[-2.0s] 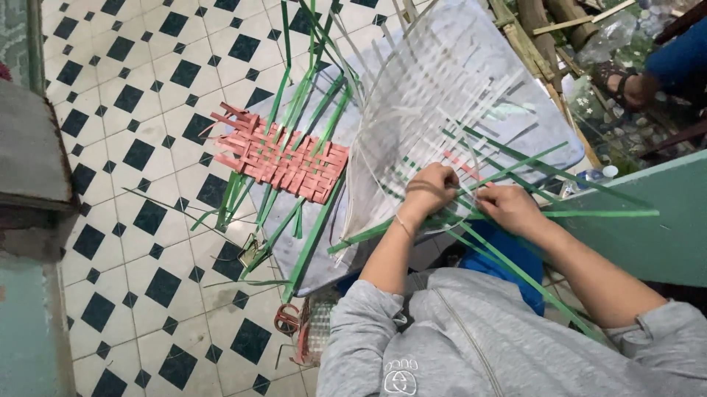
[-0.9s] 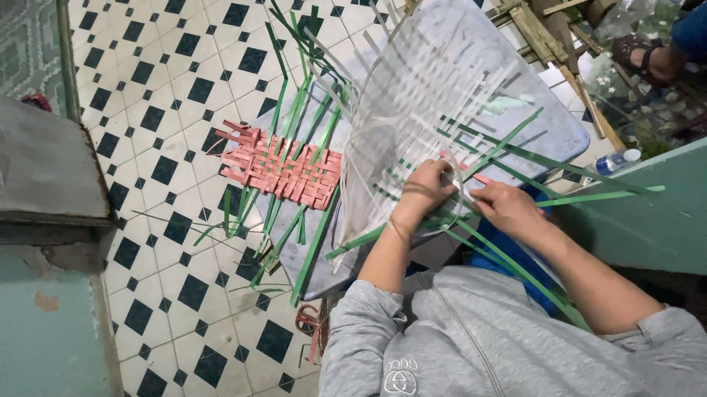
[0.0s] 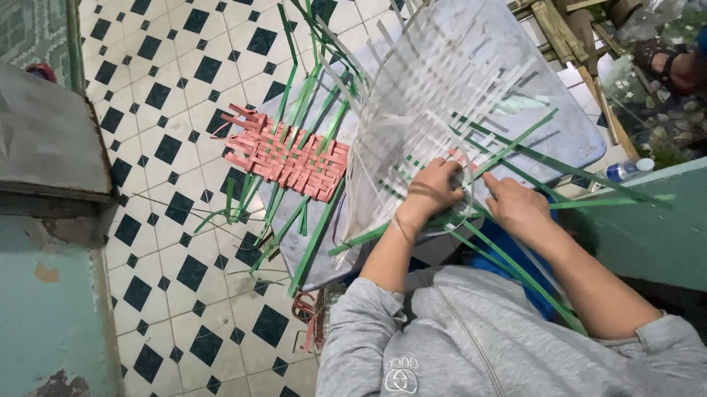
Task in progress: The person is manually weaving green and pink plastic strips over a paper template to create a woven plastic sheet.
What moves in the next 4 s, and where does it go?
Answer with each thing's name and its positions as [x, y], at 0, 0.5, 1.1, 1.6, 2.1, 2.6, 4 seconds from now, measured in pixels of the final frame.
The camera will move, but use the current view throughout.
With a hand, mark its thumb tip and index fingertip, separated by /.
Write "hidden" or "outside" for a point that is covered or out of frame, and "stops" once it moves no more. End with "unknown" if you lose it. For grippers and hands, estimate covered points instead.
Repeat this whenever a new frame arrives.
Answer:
white woven sheet with green and pink strips: [422, 127] [424, 125] [433, 126] [442, 129] [430, 120] [426, 121] [431, 125]
left hand: [462, 191]/[459, 171] [465, 193]/[476, 181] [481, 186]/[487, 174] [467, 195]/[492, 162] [484, 191]/[491, 169] [493, 177]/[491, 168] [492, 178]/[490, 173]
right hand: [489, 202]/[485, 176] [491, 199]/[484, 174] [542, 200]/[549, 184] [536, 183]/[534, 169] [521, 177]/[528, 171] [515, 169]/[524, 174] [544, 157]/[536, 145]

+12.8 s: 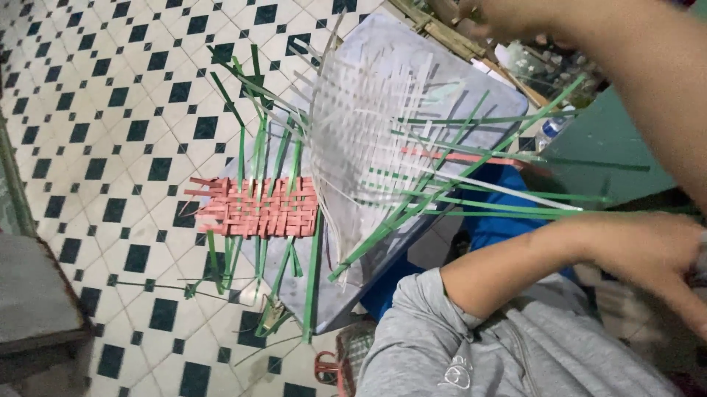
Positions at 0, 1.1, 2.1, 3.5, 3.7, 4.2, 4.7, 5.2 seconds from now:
left hand: [691, 344]/[681, 303] [580, 327]/[634, 277] [600, 274]/[605, 257] [607, 296]/[629, 264] [597, 303]/[613, 288] [599, 258]/[613, 257] [585, 301]/[620, 286] [538, 223]/[550, 196]

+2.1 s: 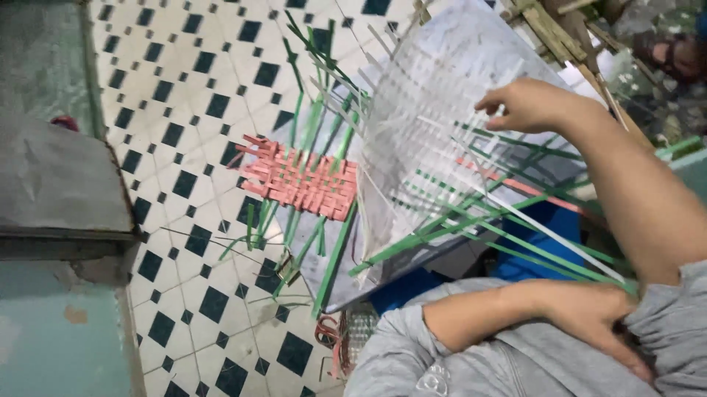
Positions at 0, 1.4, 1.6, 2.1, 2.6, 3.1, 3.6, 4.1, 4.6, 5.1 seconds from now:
white woven sheet with green and pink strips: [428, 143] [428, 143] [428, 143] [428, 143] [428, 143] [428, 143] [432, 141] [442, 142] [435, 141] [436, 141]
left hand: [636, 375]/[650, 355] [635, 389]/[675, 364] [621, 393]/[646, 383] [641, 356]/[659, 358] [608, 392]/[655, 392] [584, 303]/[608, 278] [458, 229]/[459, 222] [505, 308]/[510, 288] [486, 239]/[482, 230] [437, 257]/[442, 251]
right hand: [485, 124]/[475, 107] [520, 95]/[509, 74] [530, 79]/[519, 59] [511, 110]/[501, 95] [510, 110]/[502, 94] [532, 161]/[516, 139] [592, 236]/[571, 211] [560, 268]/[544, 240] [551, 248]/[543, 229] [554, 243]/[544, 228]

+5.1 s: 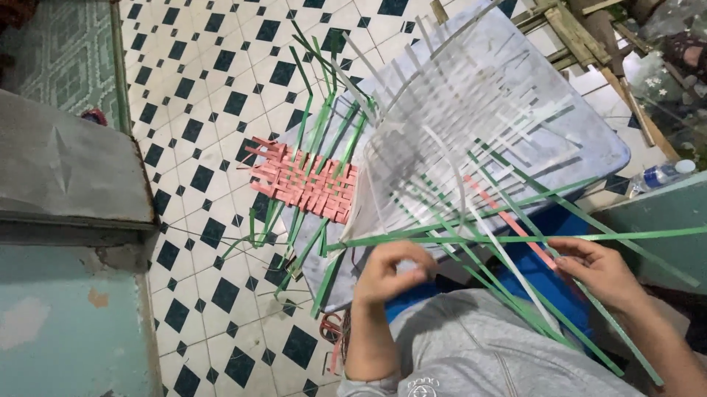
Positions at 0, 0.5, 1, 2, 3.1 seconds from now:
left hand: [429, 272]/[435, 266] [463, 208]/[471, 193] [477, 227]/[466, 192] [467, 214]/[459, 200] [477, 217]/[472, 192]
right hand: [557, 260]/[548, 243] [550, 266]/[540, 245] [543, 260]/[531, 229] [538, 235]/[528, 210] [514, 235]/[507, 200]

